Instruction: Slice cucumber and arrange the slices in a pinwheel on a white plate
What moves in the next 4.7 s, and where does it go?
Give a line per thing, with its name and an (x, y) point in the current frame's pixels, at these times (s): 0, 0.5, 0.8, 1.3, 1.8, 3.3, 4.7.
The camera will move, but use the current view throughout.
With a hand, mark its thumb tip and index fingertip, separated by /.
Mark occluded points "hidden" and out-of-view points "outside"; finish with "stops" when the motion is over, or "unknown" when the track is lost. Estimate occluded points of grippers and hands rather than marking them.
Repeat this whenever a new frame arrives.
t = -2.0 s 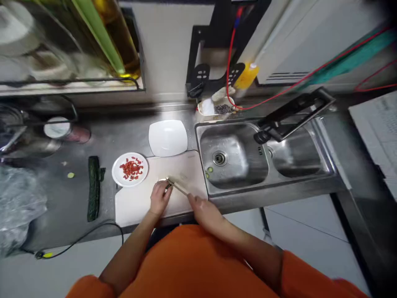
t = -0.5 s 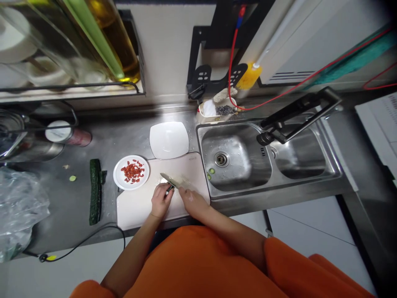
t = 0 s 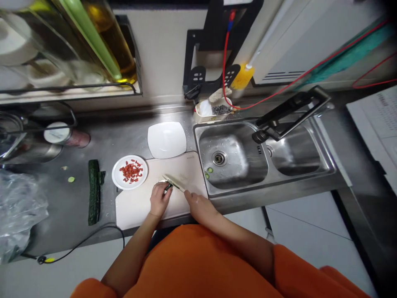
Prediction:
right hand: (194, 199)/(188, 195) (196, 203)/(190, 201) (196, 203)/(190, 201) (192, 200)/(186, 198) (184, 193)/(180, 192) (194, 203)/(188, 200) (191, 199)/(186, 194)

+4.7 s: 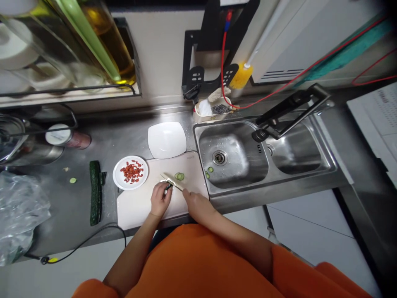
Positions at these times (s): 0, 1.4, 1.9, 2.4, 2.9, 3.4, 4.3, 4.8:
right hand: (192, 198)/(186, 194) (185, 194)/(180, 193) (186, 191)/(180, 189) (193, 202)/(188, 199) (193, 202)/(187, 199) (189, 198)/(184, 196) (185, 190)/(179, 186) (191, 200)/(186, 197)

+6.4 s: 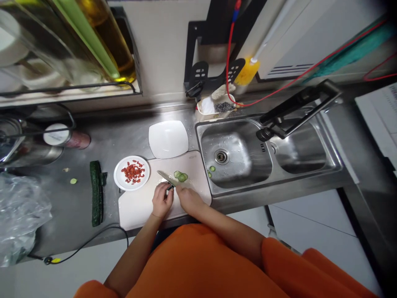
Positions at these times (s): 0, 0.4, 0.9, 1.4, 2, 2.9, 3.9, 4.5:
kitchen knife: (173, 182) (178, 182) (182, 190) (182, 191) (176, 185) (180, 187) (179, 189) (173, 182)
right hand: (182, 192)/(179, 191) (191, 193)/(184, 189) (197, 204)/(191, 201) (196, 203)/(190, 201) (189, 197)/(184, 195) (194, 200)/(187, 194) (193, 202)/(187, 199) (183, 194)/(178, 191)

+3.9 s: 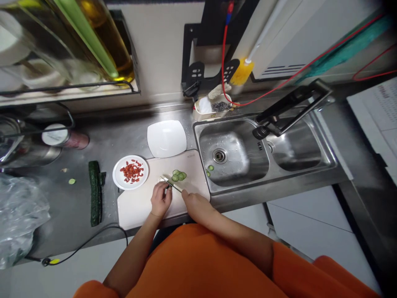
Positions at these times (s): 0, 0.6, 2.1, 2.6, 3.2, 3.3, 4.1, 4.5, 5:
kitchen knife: (177, 187) (172, 180) (188, 189) (187, 196) (186, 193) (185, 193) (181, 197) stops
short cucumber piece: (167, 187) (167, 187) (124, 202) stops
left hand: (169, 189)/(169, 185) (168, 189)/(169, 185) (180, 201)/(182, 197) (163, 184)/(164, 180) stops
right hand: (191, 199)/(186, 197) (182, 192)/(177, 190) (193, 192)/(190, 191) (196, 200)/(195, 202) (195, 199)/(193, 199) (195, 200)/(192, 197) (191, 203)/(185, 200) (190, 204)/(184, 200) (194, 207)/(187, 202)

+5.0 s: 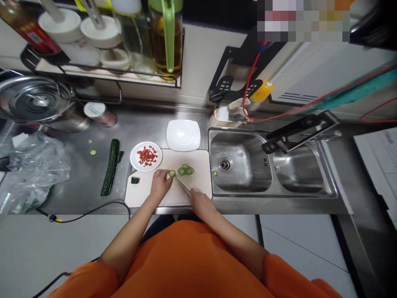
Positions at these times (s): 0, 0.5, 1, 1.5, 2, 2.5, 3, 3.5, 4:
kitchen knife: (187, 190) (192, 189) (192, 190) (198, 191) (197, 191) (188, 188) (186, 189) (187, 189) (191, 193)
cucumber slice: (172, 173) (172, 174) (157, 173) (156, 173) (156, 173) (156, 173) (156, 173) (156, 173) hidden
cucumber slice: hidden hidden hidden (182, 172) (177, 175) (173, 175) (173, 175) (173, 175) (163, 174)
left hand: (171, 176)/(170, 171) (168, 174)/(168, 175) (157, 175)/(157, 174) (180, 173)/(182, 170) (173, 174)/(175, 175) (171, 179)/(171, 174) (171, 178)/(172, 174) (171, 178)/(171, 175) (161, 174)/(160, 175)
right hand: (197, 201)/(191, 195) (203, 201)/(198, 196) (205, 201)/(199, 197) (213, 205)/(205, 201) (212, 204)/(205, 200) (200, 199)/(193, 194) (197, 200)/(191, 195) (197, 201)/(191, 197) (205, 206)/(198, 201)

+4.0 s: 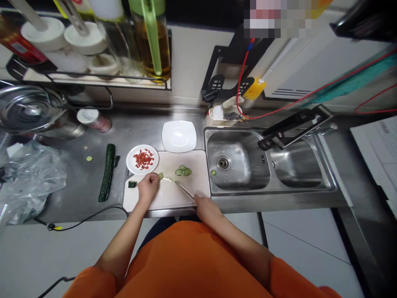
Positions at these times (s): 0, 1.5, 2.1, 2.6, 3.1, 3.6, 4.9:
kitchen knife: (189, 194) (190, 192) (185, 186) (184, 186) (185, 188) (189, 191) (192, 193)
cucumber slice: hidden (172, 174) (172, 174) (172, 174) (172, 174) (166, 175) (155, 177)
left hand: (158, 177)/(157, 177) (170, 176)/(170, 173) (170, 177)/(170, 175) (170, 177)/(170, 175) (170, 177)/(170, 172) (165, 175)/(163, 175) (178, 173)/(181, 171)
right hand: (204, 207)/(196, 202) (205, 204)/(198, 199) (195, 198)/(189, 190) (194, 197)/(188, 192) (196, 200)/(190, 194) (202, 204)/(196, 198) (206, 204)/(199, 200)

